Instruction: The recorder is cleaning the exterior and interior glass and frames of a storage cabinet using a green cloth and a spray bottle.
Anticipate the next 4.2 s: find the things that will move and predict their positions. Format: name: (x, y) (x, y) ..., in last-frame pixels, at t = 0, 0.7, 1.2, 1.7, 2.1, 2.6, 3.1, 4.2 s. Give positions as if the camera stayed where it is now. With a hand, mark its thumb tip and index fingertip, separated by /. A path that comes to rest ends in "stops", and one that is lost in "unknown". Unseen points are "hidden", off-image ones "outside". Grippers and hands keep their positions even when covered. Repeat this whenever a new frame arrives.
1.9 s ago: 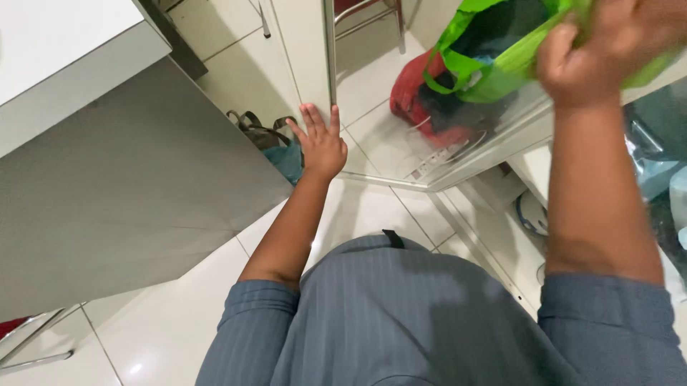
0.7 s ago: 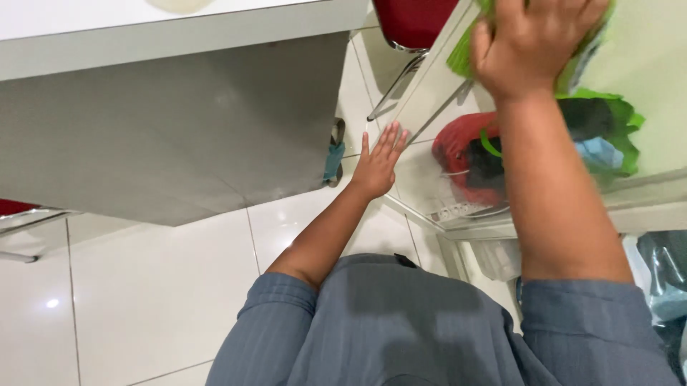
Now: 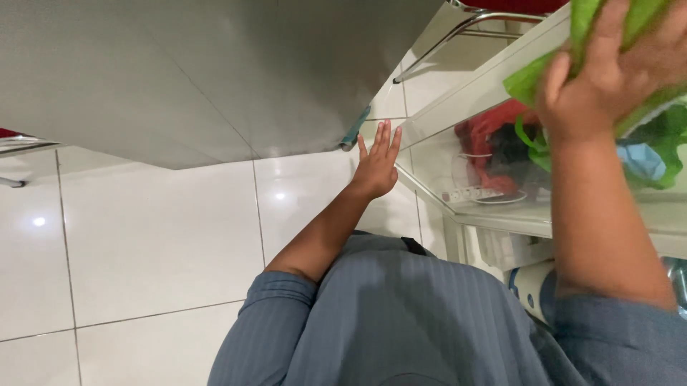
green cleaning cloth: (601, 54) (459, 114) (507, 165) (566, 253) outside (576, 257) (584, 236) (513, 218)
left hand: (389, 168)/(398, 128) (398, 179)/(399, 135) (423, 176)/(433, 130) (462, 189)/(488, 153) (475, 212)/(510, 187) (464, 207)/(499, 188) (475, 186)/(516, 180) (439, 174)/(467, 144)
right hand: (567, 74)/(606, 9) (437, 127)/(418, 103) (480, 171)/(464, 148) (589, 259)/(591, 225) (680, 248)/outside (592, 271)/(592, 248) (583, 241)/(594, 234) (495, 216)/(488, 200)

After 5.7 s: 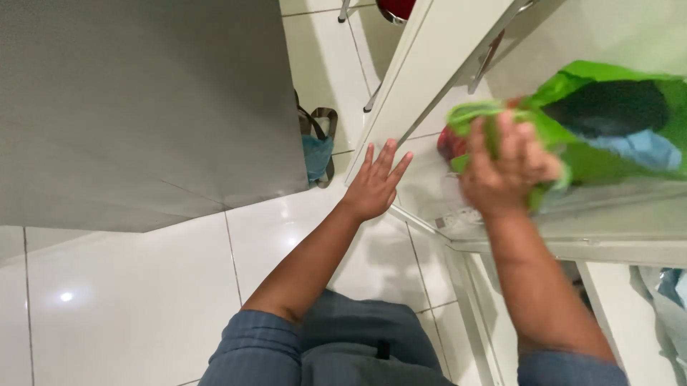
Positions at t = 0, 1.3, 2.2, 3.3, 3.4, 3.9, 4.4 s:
green cleaning cloth: (502, 139) (442, 221) (388, 163) (457, 202) (458, 233) (631, 189) (493, 271)
left hand: (391, 184)/(409, 154) (360, 188)/(378, 154) (346, 257)/(345, 217) (385, 288)/(394, 248) (386, 293)/(394, 252) (408, 312)/(419, 269) (405, 321)/(414, 278)
right hand: (483, 153)/(484, 123) (408, 220)/(400, 208) (372, 172)/(357, 152) (442, 211)/(428, 192) (440, 238)/(424, 219) (580, 198)/(583, 170) (469, 269)/(454, 251)

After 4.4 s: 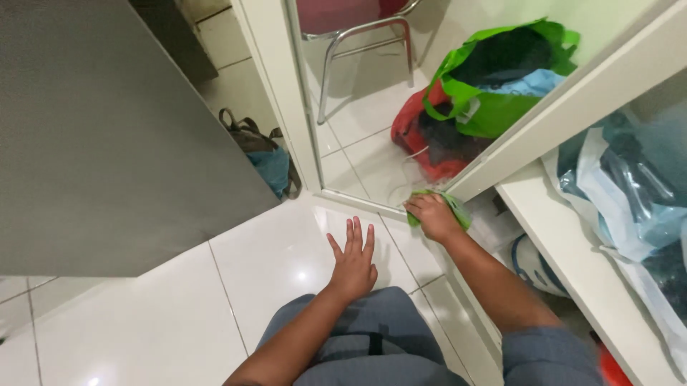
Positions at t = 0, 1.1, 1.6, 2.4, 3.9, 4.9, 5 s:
green cleaning cloth: (442, 207) (452, 214) (461, 182) (467, 148) (419, 221) (372, 194) (351, 166)
left hand: (372, 268)/(369, 225) (389, 273)/(390, 232) (377, 268)/(377, 231) (361, 272)/(357, 237) (336, 282)/(327, 247) (322, 285)/(311, 251) (323, 285)/(312, 251)
right hand: (422, 211)/(405, 198) (457, 218)/(442, 208) (447, 187)/(437, 173) (454, 171)/(448, 162) (396, 230)/(387, 222) (367, 207)/(349, 202) (349, 174)/(328, 172)

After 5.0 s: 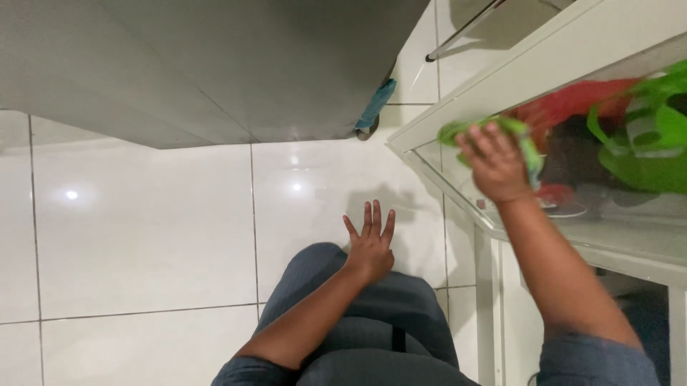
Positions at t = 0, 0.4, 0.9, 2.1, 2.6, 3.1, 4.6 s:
green cleaning cloth: (496, 143) (502, 108) (434, 153) (514, 243) (621, 248) hidden (508, 234)
left hand: (385, 251)/(389, 210) (383, 246)/(388, 207) (381, 247)/(390, 210) (395, 262)/(413, 229) (395, 271)/(418, 242) (400, 281)/(424, 248) (399, 273)/(415, 241)
right hand: (483, 150)/(463, 135) (478, 121)/(482, 89) (414, 159)/(404, 137) (492, 242)/(486, 224) (578, 250)/(570, 229) unknown

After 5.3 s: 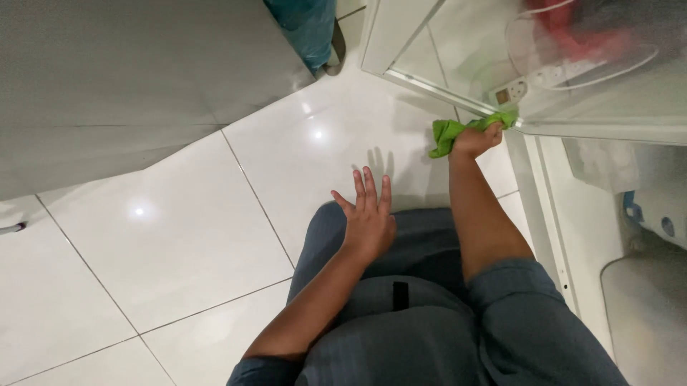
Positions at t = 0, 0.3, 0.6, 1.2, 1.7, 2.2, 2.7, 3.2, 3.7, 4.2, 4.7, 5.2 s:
green cleaning cloth: (464, 131) (391, 112) (387, 101) (457, 128) (468, 145) (441, 128) (366, 91) outside outside (413, 65) (439, 95) (507, 136)
left hand: (385, 217)/(383, 176) (376, 214)/(368, 175) (372, 214)/(360, 174) (382, 214)/(376, 170) (394, 213)/(396, 167) (382, 215)/(376, 168) (361, 202)/(339, 159) (376, 194)/(356, 150) (375, 197)/(358, 152) (355, 206)/(342, 166) (361, 213)/(353, 173) (387, 217)/(386, 176)
right hand: (499, 122)/(496, 117) (411, 101)/(423, 86) (390, 107)/(393, 79) (431, 128)/(429, 102) (468, 158)/(478, 131) (465, 111)/(479, 111) (382, 74)/(375, 64) (475, 40)/outside outside (383, 76)/(369, 56) (413, 112)/(410, 103) (482, 147)/(476, 135)

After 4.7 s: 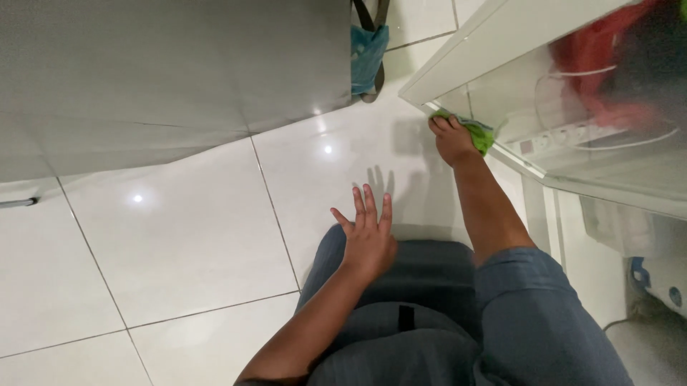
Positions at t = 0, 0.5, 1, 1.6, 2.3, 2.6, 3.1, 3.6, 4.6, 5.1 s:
green cleaning cloth: (471, 130) (533, 180) outside outside outside (600, 162) (505, 206) (479, 239) outside outside
white-framed glass cabinet door: (580, 102) (580, 102) (580, 102) (580, 102) (580, 102) (580, 102) (580, 102) outside outside outside
left hand: (385, 235)/(383, 194) (410, 243)/(417, 202) (464, 257)/(481, 209) (489, 288)/(518, 242) (444, 264)/(453, 214) (414, 240)/(417, 189) (397, 140)/(383, 69) (405, 44)/(390, 8) (531, 296)/(530, 264) outside
right hand: (443, 142)/(440, 133) (506, 187)/(502, 174) outside (657, 199)/(672, 169) outside (569, 167)/(569, 137) (521, 207)/(511, 184) (492, 250)/(492, 220) outside outside

